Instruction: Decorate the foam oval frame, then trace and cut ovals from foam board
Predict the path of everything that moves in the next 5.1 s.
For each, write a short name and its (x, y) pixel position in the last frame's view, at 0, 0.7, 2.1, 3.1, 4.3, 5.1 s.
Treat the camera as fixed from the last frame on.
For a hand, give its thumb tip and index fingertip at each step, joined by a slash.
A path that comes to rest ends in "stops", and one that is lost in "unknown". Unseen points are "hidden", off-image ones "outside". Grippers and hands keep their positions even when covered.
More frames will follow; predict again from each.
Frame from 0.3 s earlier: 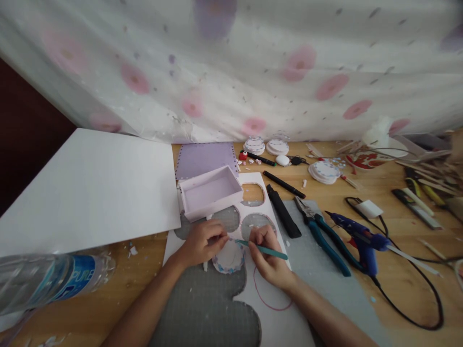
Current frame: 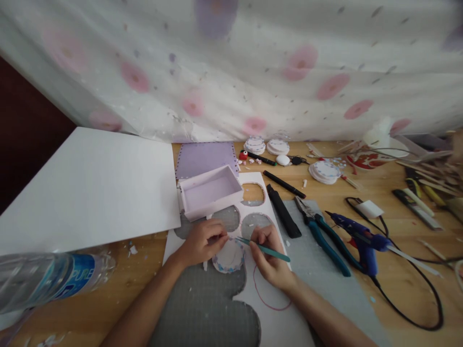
teal tweezers: (264, 249) (264, 241) (261, 246) (274, 242) (263, 250) (266, 251)
left hand: (227, 236)/(221, 245) (226, 237)/(221, 246) (227, 238)/(221, 247) (223, 236)/(224, 242) (229, 244)/(224, 252) (230, 247)/(223, 258)
right hand: (253, 241)/(260, 246) (253, 241)/(255, 240) (251, 247)/(251, 247) (265, 236)/(261, 240) (242, 249)/(249, 259) (246, 247)/(251, 258)

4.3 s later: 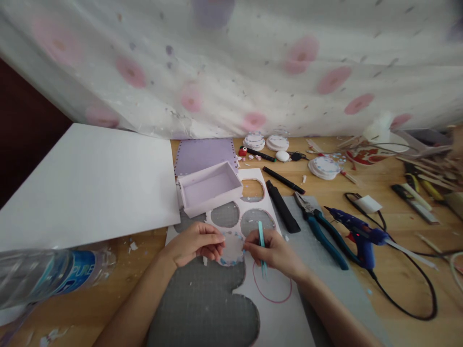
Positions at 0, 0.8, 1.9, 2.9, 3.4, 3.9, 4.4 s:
teal tweezers: (262, 245) (265, 246) (273, 209) (249, 205) (238, 204) (266, 224) (263, 229)
decorated foam oval frame: (230, 248) (233, 252) (233, 257) stops
pale pink rectangular box: (210, 187) (210, 187) (220, 196) (223, 198) (223, 198) (221, 192) (220, 191)
left hand: (228, 239)/(223, 248) (229, 242)/(223, 253) (207, 225)/(211, 219) (207, 226)/(211, 219) (207, 226)/(211, 219) (208, 216)/(208, 201) (223, 228)/(228, 228)
right hand: (242, 244)/(249, 254) (245, 242)/(251, 253) (270, 204)/(269, 204) (229, 210)/(224, 216) (240, 205)/(240, 212) (264, 223)/(273, 227) (259, 228)/(268, 233)

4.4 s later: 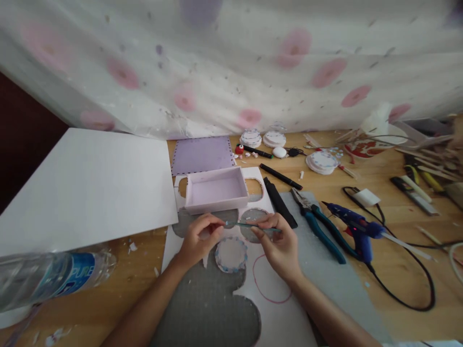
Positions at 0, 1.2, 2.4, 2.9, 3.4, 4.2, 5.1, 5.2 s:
teal tweezers: (258, 227) (257, 227) (203, 257) (209, 271) stops
blue hot glue gun: (358, 223) (358, 223) (358, 223) (384, 220) (269, 229) (264, 231) (267, 235) (296, 236)
left hand: (219, 227)/(224, 227) (217, 226)/(222, 228) (209, 239)/(204, 251) (217, 253)/(202, 257) (220, 251)/(201, 255) stops

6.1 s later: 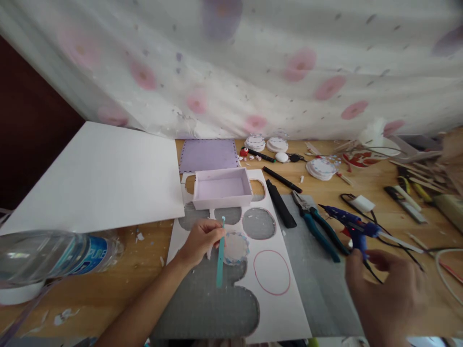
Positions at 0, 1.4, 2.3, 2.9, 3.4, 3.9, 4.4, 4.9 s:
teal tweezers: (221, 254) (254, 218) (250, 219) stops
decorated foam oval frame: (234, 247) (225, 248) stops
right hand: (344, 250)/(360, 251) (252, 216)/(250, 218) (247, 219)/(245, 222) stops

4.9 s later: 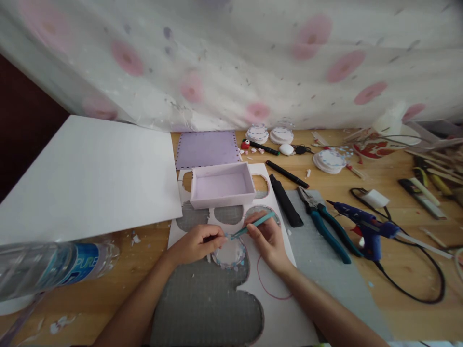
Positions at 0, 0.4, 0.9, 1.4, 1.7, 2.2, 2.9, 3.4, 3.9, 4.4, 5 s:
teal tweezers: (254, 225) (253, 225) (262, 217) (261, 218) (257, 222) (266, 205) (265, 205) (267, 203) (266, 200) (265, 198) (256, 231)
pale pink rectangular box: (223, 185) (223, 185) (223, 185) (223, 185) (222, 185) (226, 195) (226, 195) (226, 195) (226, 195) (225, 192) (224, 189)
left hand: (225, 239)/(217, 249) (225, 239)/(217, 250) (224, 240)/(218, 251) (221, 235)/(218, 244) (209, 213)/(205, 198) (210, 219)/(207, 218) (209, 218)/(206, 218) (209, 218)/(206, 218) (209, 218)/(206, 218) (211, 216)/(207, 214) (210, 225)/(216, 217)
right hand: (250, 224)/(249, 224) (251, 223)/(248, 224) (260, 215)/(260, 217) (260, 215)/(259, 216) (253, 222)/(256, 219) (253, 206)/(254, 208) (261, 203)/(256, 208) (265, 203)/(257, 207) (262, 206)/(256, 212) (261, 199)/(264, 202) (247, 228)/(249, 232)

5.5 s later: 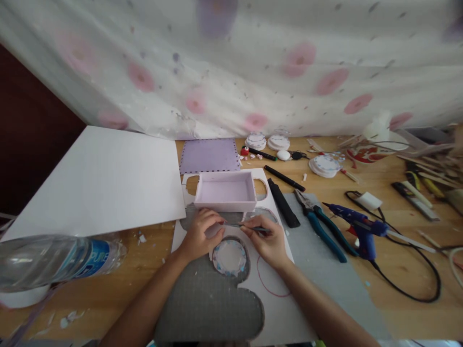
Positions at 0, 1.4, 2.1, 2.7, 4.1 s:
teal tweezers: (251, 228) (251, 223) (256, 222) (274, 211) (300, 210)
left hand: (222, 227)/(226, 226) (223, 226)/(224, 230) (223, 227)/(224, 230) (212, 223)/(214, 227) (218, 221)/(222, 221)
right hand: (244, 226)/(245, 229) (244, 222)/(250, 224) (246, 221)/(253, 225) (271, 208)/(277, 213) (300, 208)/(308, 211)

